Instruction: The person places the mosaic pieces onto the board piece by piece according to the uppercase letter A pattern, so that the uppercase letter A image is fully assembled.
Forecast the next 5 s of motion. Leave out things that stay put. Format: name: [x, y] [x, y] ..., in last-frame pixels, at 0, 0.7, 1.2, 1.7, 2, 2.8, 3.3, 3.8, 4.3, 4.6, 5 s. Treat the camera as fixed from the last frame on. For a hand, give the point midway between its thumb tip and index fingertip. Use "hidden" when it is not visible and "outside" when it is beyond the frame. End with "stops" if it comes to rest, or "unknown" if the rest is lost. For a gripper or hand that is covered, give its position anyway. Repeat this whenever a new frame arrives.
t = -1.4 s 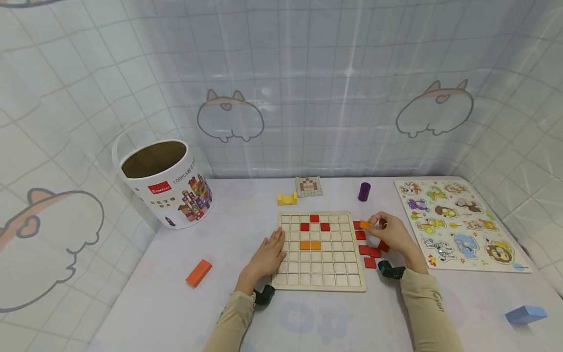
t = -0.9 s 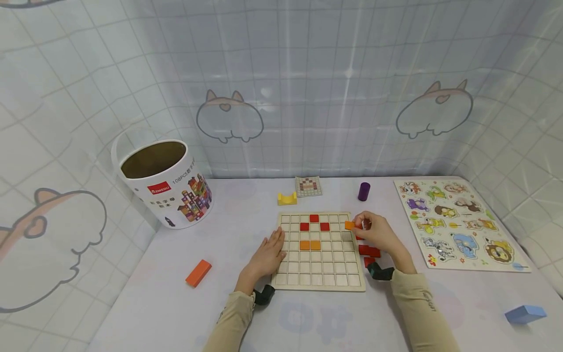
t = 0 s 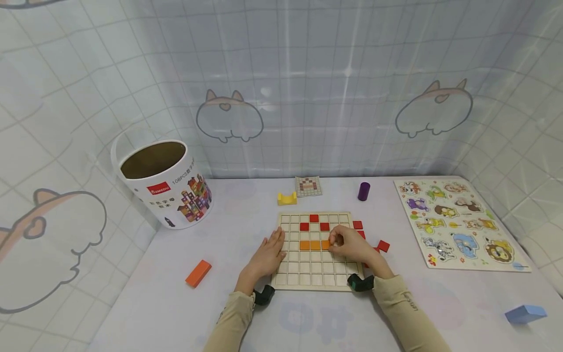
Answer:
red square mosaic tile: [358, 225] [358, 225] [358, 225] [358, 225] [358, 225] [358, 225] [360, 224] [355, 220] [343, 224] [339, 223] [338, 233]
right hand: [324, 249] [327, 244] [344, 231] [360, 224] [360, 225] [359, 226] [361, 227] [356, 224] [344, 227] [340, 228] [338, 236]

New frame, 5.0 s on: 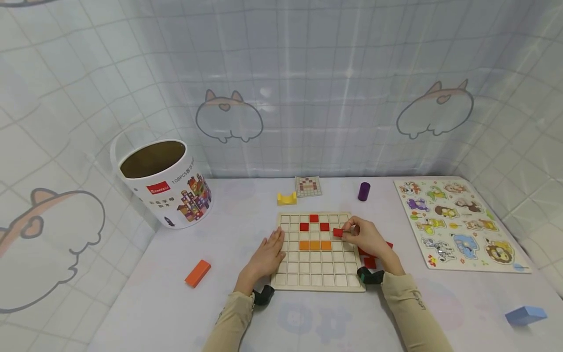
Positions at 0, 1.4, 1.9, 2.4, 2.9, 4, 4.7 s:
red square mosaic tile: [390, 244] [390, 244] [387, 247] [386, 239] [379, 229] [320, 220] [295, 230]
right hand: [338, 236] [365, 230] [380, 241] [381, 242] [377, 233] [318, 224] [291, 235]

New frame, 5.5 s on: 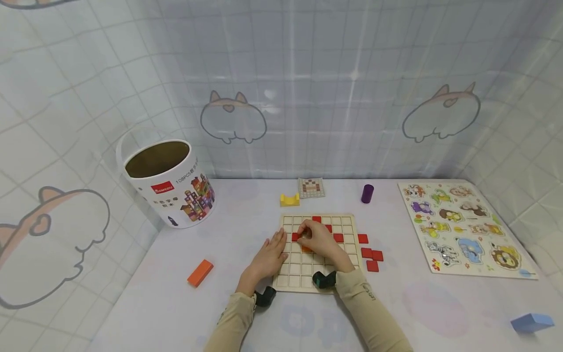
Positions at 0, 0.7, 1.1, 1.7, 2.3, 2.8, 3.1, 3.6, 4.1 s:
red square mosaic tile: [362, 239] [362, 239] [362, 239] [362, 239] [362, 234] [360, 233] [353, 233] [343, 235] [340, 244]
right hand: [291, 240] [309, 220] [338, 215] [361, 231] [360, 237] [357, 237] [350, 237] [339, 239] [336, 248]

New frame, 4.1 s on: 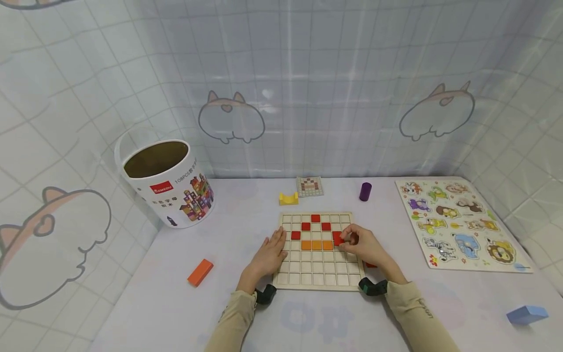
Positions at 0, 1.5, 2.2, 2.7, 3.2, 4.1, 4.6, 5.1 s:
red square mosaic tile: [376, 252] [376, 252] [376, 252] [375, 252] [375, 246] [349, 242] [340, 252] [339, 255]
right hand: [335, 245] [364, 234] [374, 253] [376, 255] [377, 251] [349, 247] [340, 256] [339, 259]

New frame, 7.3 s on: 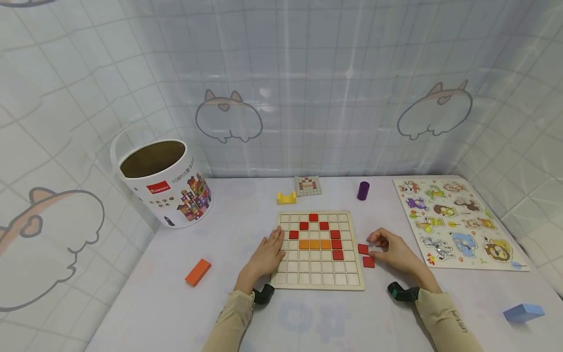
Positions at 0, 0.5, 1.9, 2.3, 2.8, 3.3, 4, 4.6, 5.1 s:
red square mosaic tile: [363, 248] [363, 249] [359, 237] [337, 232] [316, 233] [299, 241] [293, 243] stops
right hand: [364, 249] [363, 251] [359, 240] [337, 234] [313, 236] [296, 243] [288, 248] [292, 244] [322, 230]

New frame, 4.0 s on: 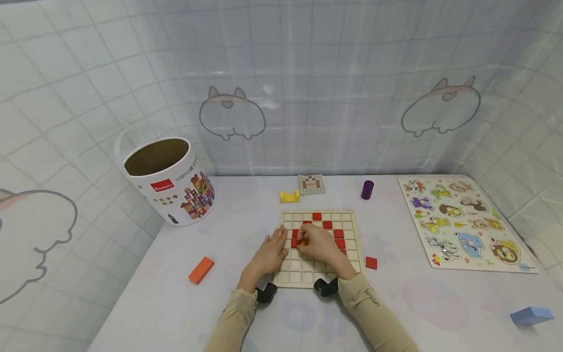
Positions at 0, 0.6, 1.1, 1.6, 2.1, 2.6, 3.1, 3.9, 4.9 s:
red square mosaic tile: [371, 263] [371, 263] [371, 263] [371, 263] [371, 263] [371, 263] [370, 260] [368, 243] [347, 229]
right hand: [291, 247] [295, 243] [325, 230] [354, 234] [373, 251] [371, 266] [372, 264] [369, 248] [347, 233]

